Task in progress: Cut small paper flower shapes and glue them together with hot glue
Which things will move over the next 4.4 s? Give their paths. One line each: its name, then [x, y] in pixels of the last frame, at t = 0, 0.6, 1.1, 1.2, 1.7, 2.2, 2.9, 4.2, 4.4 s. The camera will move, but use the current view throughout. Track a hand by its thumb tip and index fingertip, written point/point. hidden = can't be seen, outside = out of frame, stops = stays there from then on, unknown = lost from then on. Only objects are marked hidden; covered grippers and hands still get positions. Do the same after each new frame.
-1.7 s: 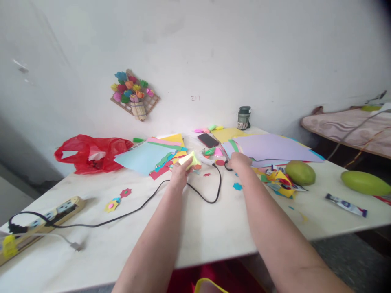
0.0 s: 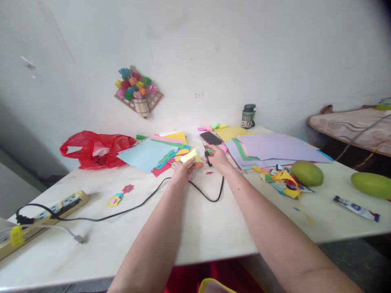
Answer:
black-handled scissors: [205, 149] [209, 148] [209, 148] [210, 147] [210, 149] [202, 158] stops
left hand: [195, 158]/[193, 155] [195, 157]/[194, 155] [196, 156]/[195, 154] [197, 156]/[196, 155] [191, 155]/[190, 153] [187, 154]/[186, 152] [186, 154]/[185, 153] stops
right hand: [202, 158]/[202, 148] [204, 153]/[205, 145] [202, 151]/[206, 145] [203, 151]/[206, 145] [206, 152]/[207, 152] [201, 167]/[202, 163] [202, 167]/[204, 163] [200, 165]/[202, 164] [200, 165]/[202, 164]

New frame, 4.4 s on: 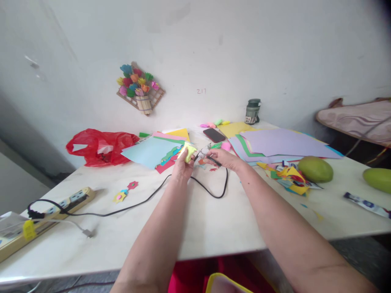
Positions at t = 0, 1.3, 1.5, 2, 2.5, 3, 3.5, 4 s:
left hand: [187, 148]/[187, 148] [191, 150]/[191, 149] [193, 150]/[193, 150] [192, 150]/[191, 149] [194, 150]/[194, 150] stops

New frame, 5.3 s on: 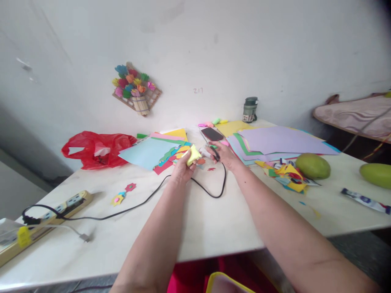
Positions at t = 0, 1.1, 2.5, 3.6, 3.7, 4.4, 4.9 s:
pale yellow paper piece: [194, 155] [197, 153] [201, 156] [198, 162] [197, 162] [195, 163] [194, 164]
black-handled scissors: [210, 146] [229, 151] hidden hidden hidden hidden hidden
left hand: [191, 150]/[192, 151] [204, 158]/[197, 151] [204, 160]/[200, 154] [206, 163]/[203, 163] [205, 161]/[203, 162] [200, 157]/[201, 160] [200, 159]/[200, 161]
right hand: [204, 150]/[206, 145] [228, 153]/[230, 150] [210, 158]/[209, 158] [207, 159]/[201, 160] [207, 160]/[201, 160] [202, 160]/[202, 161] [201, 164]/[203, 164]

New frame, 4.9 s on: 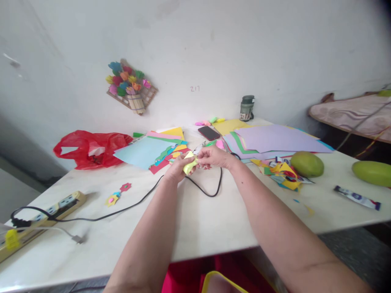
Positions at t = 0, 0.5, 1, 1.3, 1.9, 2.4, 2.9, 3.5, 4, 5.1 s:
pale yellow paper piece: [190, 164] [191, 163] [190, 162] [190, 160] [193, 161] [195, 158] [203, 150] [220, 142] [221, 137] [234, 146]
thin pale yellow paper strip: hidden hidden [195, 152] [200, 148] [207, 140] [217, 132] [217, 131] [221, 131] hidden [199, 146]
left hand: [196, 158]/[196, 160] [196, 157]/[199, 159] [195, 157]/[195, 156] [195, 157]/[193, 150] [199, 156]/[196, 153] [199, 153]/[196, 150] [207, 147]/[202, 144] [222, 142]/[216, 136] [220, 135]/[215, 134] [196, 142]/[195, 149]
right hand: [197, 163]/[199, 163] [200, 150]/[201, 158] [202, 154]/[207, 151] [206, 145]/[211, 145] [210, 142]/[216, 142] [216, 138]/[222, 137] [216, 134]/[223, 138] [229, 133]/[232, 136] [239, 132]/[241, 137] [209, 142]/[206, 148]

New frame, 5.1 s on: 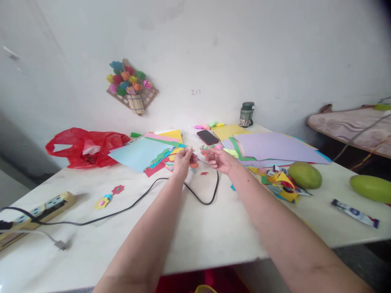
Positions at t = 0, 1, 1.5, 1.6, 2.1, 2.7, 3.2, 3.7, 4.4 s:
left hand: [194, 147]/[193, 153] [196, 147]/[199, 158] [195, 146]/[199, 156] [195, 146]/[199, 156] [195, 147]/[199, 157] [198, 148]/[200, 158] [198, 149]/[200, 156] [194, 150]/[196, 154] [194, 146]/[194, 156]
right hand: [207, 148]/[203, 153] [202, 153]/[203, 154] [203, 151]/[205, 152] [204, 151]/[203, 148] [202, 152]/[206, 153] [201, 148]/[205, 146] [200, 149]/[198, 142] [202, 148]/[205, 151] [196, 152]/[196, 149]

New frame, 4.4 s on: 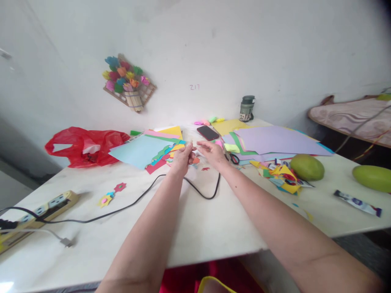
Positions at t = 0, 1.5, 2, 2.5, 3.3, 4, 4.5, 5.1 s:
left hand: [195, 141]/[195, 151] [180, 168]/[181, 165] stops
right hand: [197, 147]/[196, 145] [196, 155]/[196, 153] [194, 153]/[198, 158] [195, 156]/[194, 156] [192, 153]/[198, 160] [193, 147]/[195, 151] [190, 155]/[190, 157] [198, 145]/[198, 148]

